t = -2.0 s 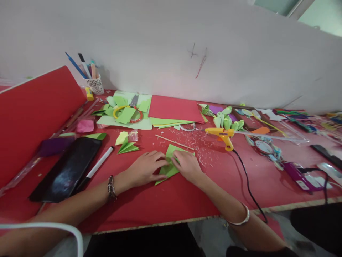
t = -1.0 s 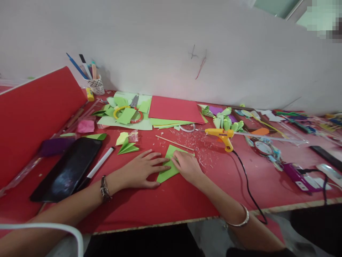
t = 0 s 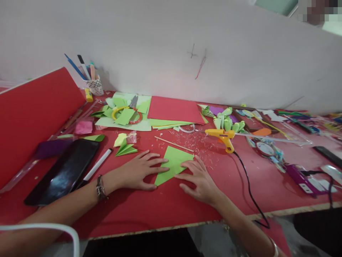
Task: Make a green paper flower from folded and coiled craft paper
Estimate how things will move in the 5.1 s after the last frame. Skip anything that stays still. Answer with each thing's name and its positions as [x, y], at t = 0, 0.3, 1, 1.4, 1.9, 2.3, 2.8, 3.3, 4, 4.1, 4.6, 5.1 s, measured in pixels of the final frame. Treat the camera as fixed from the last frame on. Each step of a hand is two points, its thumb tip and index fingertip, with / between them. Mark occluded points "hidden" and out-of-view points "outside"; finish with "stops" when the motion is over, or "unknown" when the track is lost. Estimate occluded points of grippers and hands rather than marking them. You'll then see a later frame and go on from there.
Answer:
green folded paper sheet: [172, 163] [173, 163] [172, 166] [168, 154] [162, 176] [169, 173] [169, 170] [168, 170] [168, 168] [167, 171] [167, 167] [166, 166]
left hand: [155, 187]/[170, 170] [155, 187]/[170, 171] [158, 193]/[174, 172] [165, 168]/[175, 165] [157, 160]/[163, 159] [156, 188]/[164, 176] [156, 180]/[162, 177] [158, 180]/[161, 179] [157, 178]/[160, 178] [156, 179]/[160, 179] [160, 176]/[158, 175] [158, 172]/[155, 171]
right hand: [182, 184]/[176, 177] [194, 175]/[189, 169] [183, 174]/[177, 159] [178, 164]/[176, 150] [179, 177]/[170, 172] [174, 181]/[168, 176] [176, 181]/[170, 177] [174, 181]/[170, 178] [172, 178]/[169, 179] [173, 180]/[169, 180] [170, 175]/[173, 177] [170, 172]/[172, 172]

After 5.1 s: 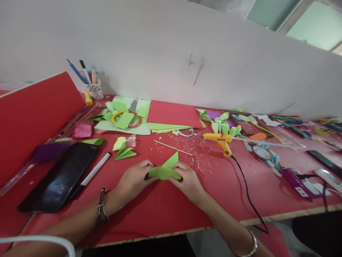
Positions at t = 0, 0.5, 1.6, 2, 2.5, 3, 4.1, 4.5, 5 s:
green folded paper sheet: [165, 170] [165, 170] [169, 169] [169, 169] [167, 169] [165, 170] [166, 175] [166, 169] [169, 177]
left hand: [157, 177]/[154, 175] [153, 176]/[151, 164] [150, 175]/[161, 180] [147, 179]/[160, 180] [151, 185]/[162, 175] [156, 178]/[163, 166] [155, 158]/[153, 164] [138, 150]/[137, 156] [156, 160]/[148, 169]
right hand: [169, 177]/[171, 176] [169, 177]/[172, 175] [173, 177]/[177, 163] [183, 177]/[183, 166] [171, 180]/[168, 169] [169, 180]/[167, 166] [162, 161]/[162, 164] [169, 154]/[172, 161] [165, 161]/[163, 164]

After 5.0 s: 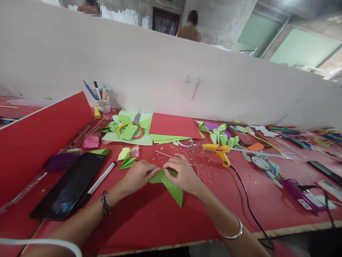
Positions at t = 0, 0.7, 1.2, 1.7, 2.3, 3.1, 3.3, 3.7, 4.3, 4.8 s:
green folded paper sheet: [171, 186] [161, 180] [154, 172] [157, 190] [163, 169] [155, 184] [155, 182] [165, 163] [157, 167] [161, 172]
left hand: [159, 169]/[151, 178] [150, 163]/[138, 171] [154, 165]/[150, 172] [157, 175]/[156, 175] [136, 154]/[133, 157] [156, 179]/[149, 183] [155, 177]/[148, 181] [152, 164]/[152, 163] [156, 170]/[157, 173] [149, 165]/[144, 173]
right hand: [167, 170]/[165, 173] [173, 164]/[171, 165] [161, 176]/[161, 179] [161, 174]/[166, 183] [175, 159]/[177, 169] [175, 167]/[173, 170] [177, 162]/[174, 161] [172, 164]/[170, 165] [168, 172]/[164, 168] [171, 165]/[173, 172]

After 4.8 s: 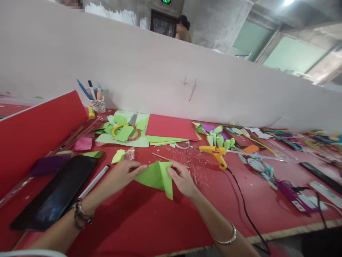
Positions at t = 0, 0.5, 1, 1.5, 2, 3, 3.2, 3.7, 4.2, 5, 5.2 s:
green folded paper sheet: [158, 177] [156, 189] [153, 195] [150, 193] [152, 179] [150, 176] [150, 175] [148, 169] [146, 162] [155, 191] [157, 191]
green rectangular paper strip: hidden hidden hidden hidden [167, 177] [166, 174] [165, 170] [171, 164] [168, 152] [136, 127] [125, 130]
left hand: [146, 169]/[140, 178] [152, 169]/[146, 179] [153, 168]/[144, 178] [152, 169]/[145, 179] [149, 167]/[142, 177] [145, 164]/[141, 173] [144, 163]/[139, 172] [141, 160]/[135, 169] [136, 156]/[135, 162] [149, 173]/[146, 178] [149, 181]/[150, 177]
right hand: [168, 169]/[171, 176] [163, 172]/[164, 178] [159, 176]/[164, 185] [159, 176]/[160, 176] [165, 167]/[165, 176] [168, 165]/[170, 174] [167, 167]/[170, 176] [173, 161]/[180, 171] [175, 160]/[176, 171] [142, 133]/[141, 130] [134, 133]/[135, 129]

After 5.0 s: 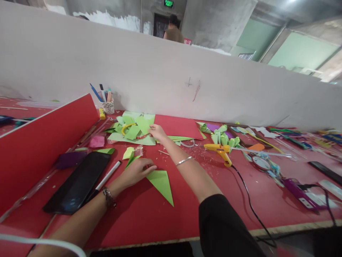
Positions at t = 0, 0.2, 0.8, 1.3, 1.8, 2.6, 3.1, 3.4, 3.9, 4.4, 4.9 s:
green folded paper sheet: [162, 183] [163, 183] [162, 177] [163, 171] [161, 172] [160, 169] [158, 167] [158, 166] [158, 163] [162, 161] [165, 183]
green rectangular paper strip: [143, 125] [132, 128] [133, 131] stops
left hand: [156, 167]/[153, 172] [156, 174]/[157, 171] [155, 163]/[156, 162] [159, 168]/[155, 147] [167, 183]/[162, 152] [163, 179]/[154, 148] [163, 176]/[153, 146] [161, 175]/[152, 146] [158, 170]/[156, 148] [152, 160]/[154, 148] [153, 195]/[164, 184]
right hand: [148, 130]/[147, 128] [140, 131]/[141, 127] [166, 162]/[160, 164] [165, 164]/[169, 170] [162, 176]/[162, 166] [163, 184]/[161, 161] [163, 179]/[161, 161] [163, 177]/[161, 161] [166, 172]/[162, 165] [177, 163]/[170, 151] [178, 189]/[169, 187]

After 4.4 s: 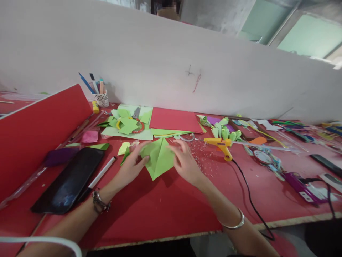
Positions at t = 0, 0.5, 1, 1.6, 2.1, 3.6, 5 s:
green folded paper sheet: [158, 157] [162, 179] [165, 177] [163, 177] [163, 177] [161, 178] [164, 178]
left hand: [148, 156]/[150, 143] [149, 193]/[161, 180] [157, 189]/[162, 186] [154, 180]/[147, 186] [153, 177]/[146, 184] [145, 186]/[164, 170] [145, 186]/[162, 170]
right hand: [175, 159]/[167, 147] [176, 186]/[167, 184] [176, 188]/[171, 190] [173, 176]/[177, 182] [175, 175]/[177, 180] [174, 174]/[172, 172] [191, 186]/[186, 186]

